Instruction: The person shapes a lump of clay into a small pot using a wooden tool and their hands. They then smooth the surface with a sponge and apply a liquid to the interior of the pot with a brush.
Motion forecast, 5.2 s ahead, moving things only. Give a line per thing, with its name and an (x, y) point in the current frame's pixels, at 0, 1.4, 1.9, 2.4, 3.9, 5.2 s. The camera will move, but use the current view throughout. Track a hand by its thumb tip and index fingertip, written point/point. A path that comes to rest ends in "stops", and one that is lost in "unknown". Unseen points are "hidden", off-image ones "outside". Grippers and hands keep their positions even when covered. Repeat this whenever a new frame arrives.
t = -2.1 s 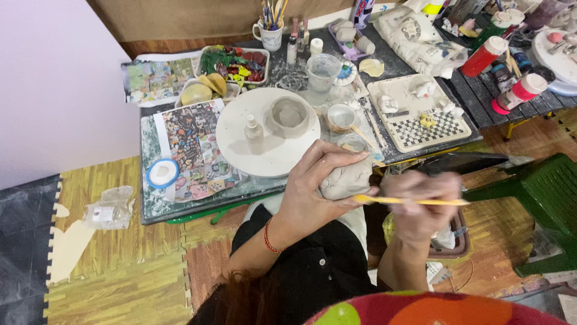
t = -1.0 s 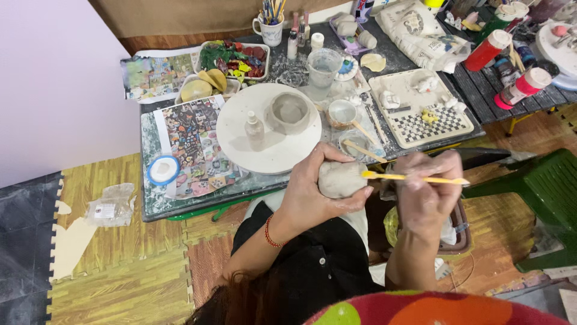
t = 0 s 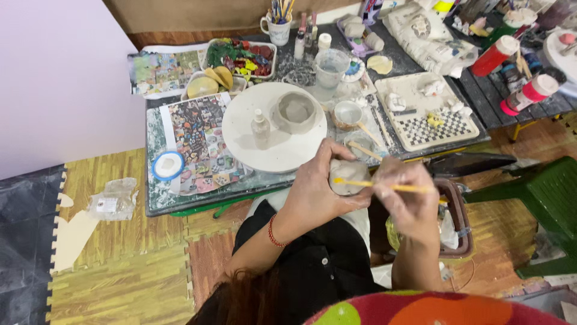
lump of grey clay: (348, 177) (354, 171) (346, 167) (334, 161) (347, 174) (333, 173)
yellow sculpting tool: (384, 185) (404, 201) (383, 198) (387, 194) (422, 207) (382, 205)
left hand: (371, 196)/(347, 157) (369, 196)/(360, 151) (366, 190)/(347, 151) (351, 182)/(335, 140) (361, 202)/(358, 152) (322, 150)/(336, 149)
right hand: (380, 191)/(390, 187) (404, 197)/(419, 197) (379, 195)/(393, 193) (387, 192)/(401, 193) (420, 197)/(433, 200) (377, 205)/(389, 203)

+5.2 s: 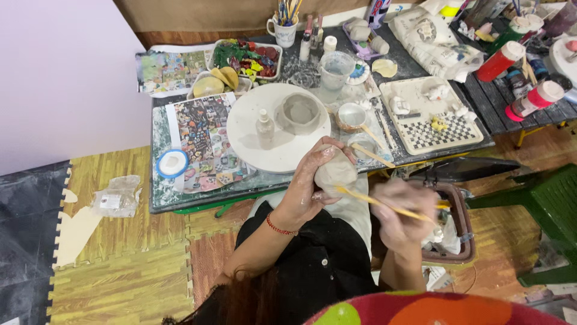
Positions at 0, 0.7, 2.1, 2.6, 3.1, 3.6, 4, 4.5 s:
lump of grey clay: (336, 172) (332, 166) (340, 175) (327, 173) (327, 174) (325, 178) (331, 181) (332, 183)
yellow sculpting tool: (386, 205) (381, 178) (376, 188) (357, 188) (368, 190) (359, 185) (353, 189) (362, 196)
left hand: (326, 150)/(340, 149) (324, 143)/(341, 153) (322, 150)/(353, 162) (306, 147)/(338, 156) (309, 140)/(342, 159) (307, 143)/(339, 161) (314, 145)/(346, 163) (317, 146)/(349, 170)
right hand: (380, 205)/(393, 203) (378, 177)/(391, 174) (371, 191)/(386, 189) (355, 191)/(366, 189) (369, 190)/(384, 189) (358, 189)/(372, 185) (352, 189)/(356, 190) (369, 200)/(361, 199)

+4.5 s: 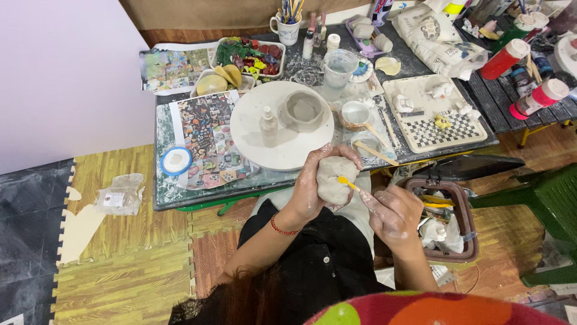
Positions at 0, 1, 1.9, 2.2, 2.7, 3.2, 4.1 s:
lump of grey clay: (336, 180) (320, 173) (315, 167) (311, 162) (316, 161) (313, 159) (319, 157)
yellow sculpting tool: (366, 194) (350, 194) (336, 193) (339, 204) (335, 196) (331, 187) (347, 199)
left hand: (322, 143)/(354, 167) (295, 154)/(328, 157) (290, 147)/(323, 148) (284, 146)/(316, 144) (291, 147)/(317, 140) (287, 143)/(314, 136) (290, 137)/(326, 133)
right hand: (373, 198)/(365, 197) (353, 200)/(363, 199) (333, 198)/(341, 197) (338, 209)/(347, 204) (335, 199)/(340, 195) (331, 189)/(341, 187) (347, 205)/(351, 199)

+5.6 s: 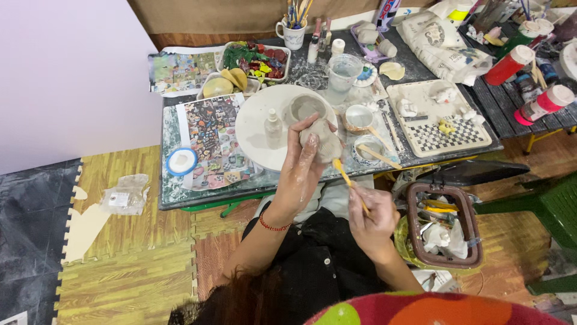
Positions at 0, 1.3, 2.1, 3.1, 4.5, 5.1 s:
lump of grey clay: (321, 141) (332, 155) (338, 162) (337, 159) (328, 157) (320, 166)
yellow sculpting tool: (353, 190) (366, 202) (382, 208) (374, 210) (378, 217) (355, 212)
left hand: (313, 138)/(318, 116) (339, 168)/(323, 133) (333, 167)/(335, 134) (349, 173)/(330, 139) (337, 170)/(325, 128) (307, 147)/(318, 142)
right hand: (354, 191)/(362, 189) (368, 209)/(378, 203) (382, 214)/(397, 215) (376, 218)/(388, 216) (383, 228)/(395, 220) (359, 212)/(359, 208)

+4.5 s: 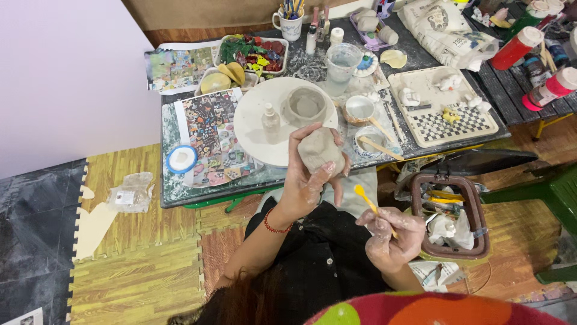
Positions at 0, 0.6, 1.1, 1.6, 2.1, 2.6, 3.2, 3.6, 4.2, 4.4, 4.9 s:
lump of grey clay: (321, 153) (315, 162) (306, 162) (306, 165) (296, 154) (294, 159) (298, 170) (294, 165) (301, 164) (292, 162) (293, 165)
yellow sculpting tool: (376, 211) (352, 207) (347, 202) (340, 198) (331, 195) (337, 199) (329, 195) (329, 190) (325, 193) (326, 199) (342, 199)
left hand: (331, 165)/(318, 122) (300, 143)/(312, 138) (292, 147)/(301, 142) (290, 158)/(301, 144) (273, 132)/(286, 135) (274, 136)/(284, 144) (283, 149)/(292, 155) (268, 139)/(283, 150) (278, 136)/(291, 148) (271, 131)/(281, 138) (275, 132)/(280, 150)
right hand: (381, 223)/(393, 214) (357, 207)/(356, 203) (348, 203)/(353, 198) (337, 200)/(339, 193) (331, 199)/(332, 192) (340, 202)/(343, 196) (329, 200)/(334, 195) (330, 200)/(334, 192) (327, 198)/(330, 193) (326, 206)/(328, 201) (342, 205)/(351, 200)

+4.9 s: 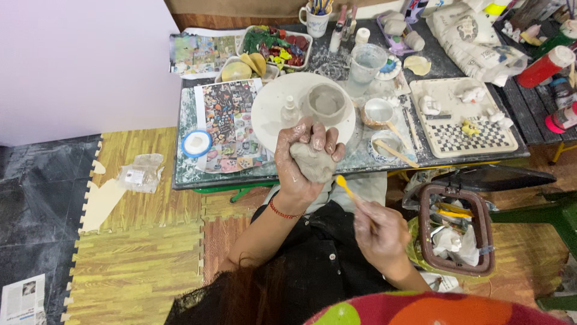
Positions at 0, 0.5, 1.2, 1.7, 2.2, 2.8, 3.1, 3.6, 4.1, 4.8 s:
lump of grey clay: (313, 162) (314, 159) (326, 161) (336, 166) (330, 162) (325, 162) (322, 165) (322, 167) (331, 165) (321, 161)
yellow sculpting tool: (357, 200) (344, 195) (348, 196) (353, 206) (357, 206) (352, 203) (358, 206) (350, 200) (368, 196) (347, 197)
left hand: (298, 127)/(301, 145) (298, 127)/(303, 141) (319, 131)/(327, 132) (322, 132)/(342, 116) (320, 127)/(335, 130) (322, 132)/(329, 139) (321, 138)/(326, 140) (312, 134)/(333, 143) (319, 129)/(336, 136) (307, 129)/(314, 131)
right hand: (356, 207)/(366, 202) (339, 198)/(346, 193) (344, 200)/(349, 195) (351, 209)/(361, 208) (358, 208)/(363, 210) (355, 205)/(358, 204) (360, 205)/(365, 204) (353, 207)/(363, 206) (370, 200)/(379, 198) (346, 200)/(353, 197)

